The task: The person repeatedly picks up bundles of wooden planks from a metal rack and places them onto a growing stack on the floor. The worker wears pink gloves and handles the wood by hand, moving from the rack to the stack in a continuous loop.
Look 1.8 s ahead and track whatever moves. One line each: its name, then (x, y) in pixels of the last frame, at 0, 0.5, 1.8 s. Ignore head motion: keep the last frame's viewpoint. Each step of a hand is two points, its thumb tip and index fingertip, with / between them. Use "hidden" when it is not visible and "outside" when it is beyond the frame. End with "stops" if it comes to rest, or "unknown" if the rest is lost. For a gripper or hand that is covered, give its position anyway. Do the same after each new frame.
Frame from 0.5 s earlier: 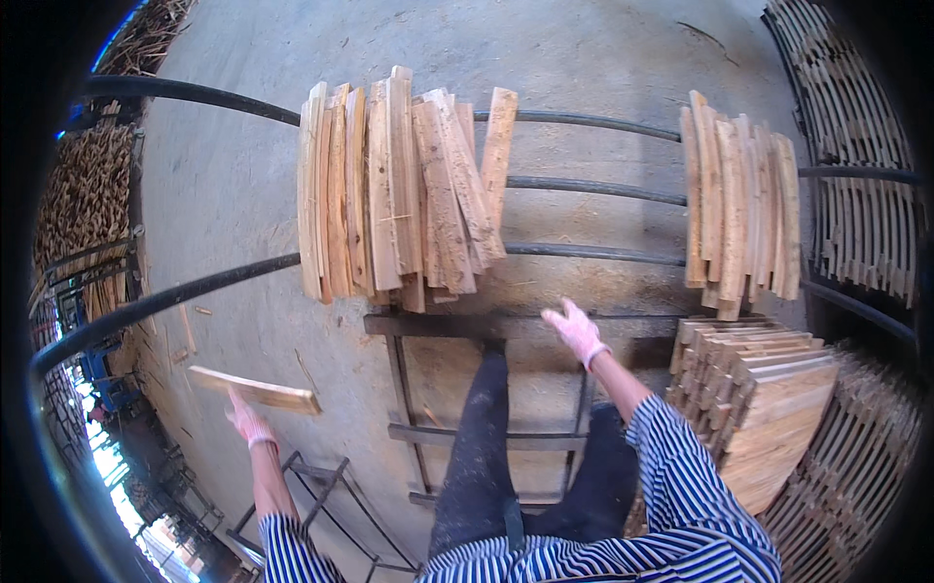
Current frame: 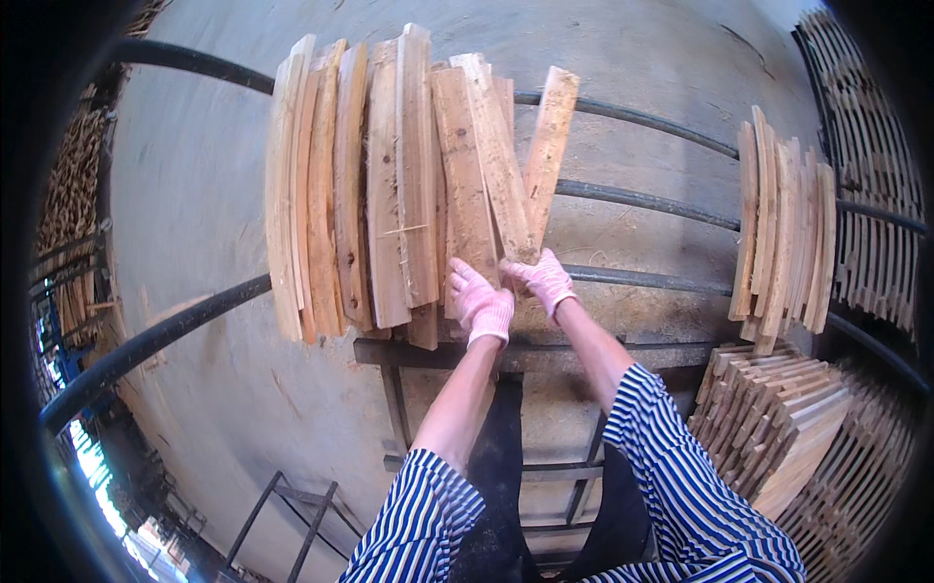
single short wooden plank: (178, 416) (127, 368) hidden
bundle of wooden planks: (492, 168) (482, 348) hidden
left hand: (505, 290)/(448, 261) (548, 425)/(554, 412) unknown
right hand: (500, 265)/(521, 252) (545, 412)/(532, 402) unknown

